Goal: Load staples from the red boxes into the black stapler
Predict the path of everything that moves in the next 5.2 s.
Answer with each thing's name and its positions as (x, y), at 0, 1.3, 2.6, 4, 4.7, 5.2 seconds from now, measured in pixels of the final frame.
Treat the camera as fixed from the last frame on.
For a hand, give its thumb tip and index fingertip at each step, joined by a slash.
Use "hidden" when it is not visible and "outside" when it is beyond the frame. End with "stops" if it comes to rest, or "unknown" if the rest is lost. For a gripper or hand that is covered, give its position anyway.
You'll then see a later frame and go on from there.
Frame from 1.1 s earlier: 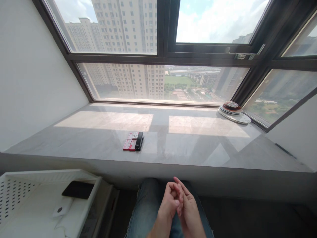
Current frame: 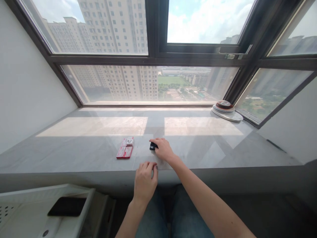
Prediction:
black stapler: (154, 145) (168, 146) (169, 146) (169, 146) (169, 146) (167, 148)
red staple box: (127, 153) (127, 153) (161, 160) (170, 155) (171, 157) (170, 157)
left hand: (156, 168)/(159, 164) (166, 160)/(163, 149) (159, 164)/(161, 158) (165, 161)/(164, 151) (160, 151)/(157, 147) (162, 153)/(160, 148)
right hand: (156, 148)/(150, 141) (181, 134)/(176, 133) (175, 153)/(174, 157) (178, 153)/(177, 151) (170, 158)/(169, 156) (165, 148)/(163, 147)

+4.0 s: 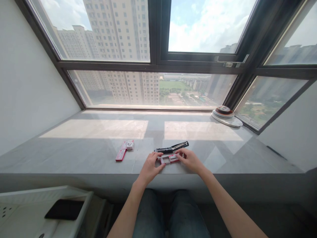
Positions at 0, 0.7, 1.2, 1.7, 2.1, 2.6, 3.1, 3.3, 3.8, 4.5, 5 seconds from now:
black stapler: (168, 149) (168, 149) (166, 152) (166, 152) (169, 152) (164, 151) (180, 152) (180, 154) (178, 154) (173, 154) (173, 154)
red staple box: (169, 159) (170, 161) (169, 161) (169, 161) (169, 161) (169, 161) (170, 161) (156, 161) (164, 161) (169, 163) (169, 163)
red staple box: (121, 155) (121, 155) (121, 155) (121, 155) (121, 155) (121, 155) (121, 155) (121, 155) (121, 155) (120, 156) (150, 160)
left hand: (164, 165)/(163, 155) (159, 155)/(156, 150) (161, 156)/(159, 152) (161, 157)/(159, 152) (161, 157)/(159, 152) (161, 156)/(159, 152) (167, 165)/(176, 159) (159, 167)/(161, 154) (163, 168)/(161, 156) (122, 157)/(117, 153) (155, 165)/(152, 154)
right hand: (177, 157)/(176, 155) (169, 162)/(168, 160) (164, 152)/(163, 151) (168, 155)/(167, 154) (181, 146)/(180, 145) (166, 153)/(166, 151) (180, 149)/(180, 150) (181, 151)/(178, 153) (178, 151)/(176, 153) (174, 151)/(174, 152) (174, 152)/(174, 153)

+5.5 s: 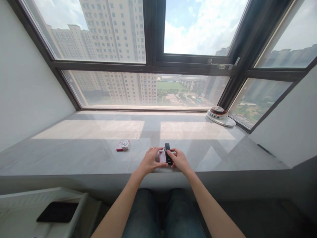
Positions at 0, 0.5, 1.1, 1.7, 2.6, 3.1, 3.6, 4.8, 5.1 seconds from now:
black stapler: (168, 153) (168, 154) (168, 154) (168, 153) (168, 153) (195, 151) (206, 152) (207, 145) (207, 147)
red staple box: (162, 157) (204, 158) stops
red staple box: (120, 146) (119, 151) (162, 156) (163, 155) (163, 156) (192, 155) (203, 156) (209, 156) (209, 156)
small white box: (126, 145) (126, 145) (126, 145) (126, 143) (161, 147) (187, 146) (197, 146) hidden hidden
left hand: (165, 161)/(163, 150) (119, 156)/(118, 152) (162, 163)/(161, 151) (130, 140)/(129, 140) (162, 146)/(160, 147) (192, 145)/(187, 146) (200, 145)/(194, 147) (201, 148)/(202, 147) (199, 147)/(200, 146)
right hand: (169, 151)/(169, 152) (169, 151)/(169, 153) (169, 151)/(169, 153) (171, 154)/(174, 150) (164, 166)/(165, 154) (194, 164)/(193, 158) (205, 152)/(204, 154) (206, 144)/(204, 141) (207, 146)/(204, 141)

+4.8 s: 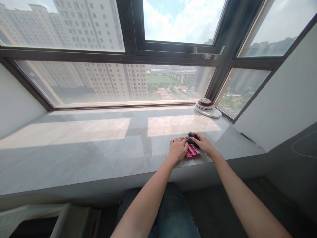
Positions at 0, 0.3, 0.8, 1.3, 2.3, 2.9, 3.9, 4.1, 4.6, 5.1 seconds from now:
red staple box: (188, 155) (188, 155) (188, 155) (183, 159) (180, 158) hidden hidden hidden hidden hidden
red staple box: (191, 153) (191, 153) (191, 153) (188, 155) (183, 155) hidden hidden hidden hidden hidden
red staple box: (195, 150) (195, 150) (195, 151) (193, 155) (188, 154) (181, 157) (181, 156) (182, 156) (179, 156) (176, 152)
left hand: (188, 143)/(189, 142) (185, 142)/(187, 141) (178, 142)/(178, 141) (184, 153)/(178, 157) (179, 154)/(175, 155) (178, 153)/(175, 155) (176, 145)/(174, 138) (178, 147)/(175, 140) (170, 141)/(170, 140) (169, 141)/(169, 142)
right hand: (193, 138)/(191, 135) (194, 140)/(190, 135) (199, 153)/(201, 149) (193, 154)/(197, 150) (187, 150)/(186, 150) (181, 151)/(180, 152) (181, 167)/(182, 157) (181, 167)/(182, 157) (180, 166)/(178, 154) (181, 161)/(182, 142)

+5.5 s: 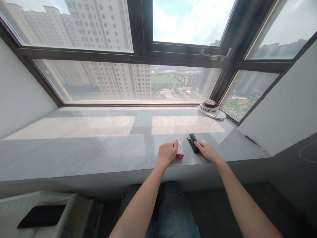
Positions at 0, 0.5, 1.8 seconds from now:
black stapler: (194, 143) (185, 148) (198, 144)
red staple box: (180, 151) (180, 150) (195, 148)
small white box: (178, 141) (177, 141) (190, 140)
left hand: (178, 141)/(175, 149) (178, 142)/(176, 148) (188, 139)/(186, 145)
right hand: (195, 143)/(195, 149) (182, 160)/(182, 152) (199, 156)/(198, 150)

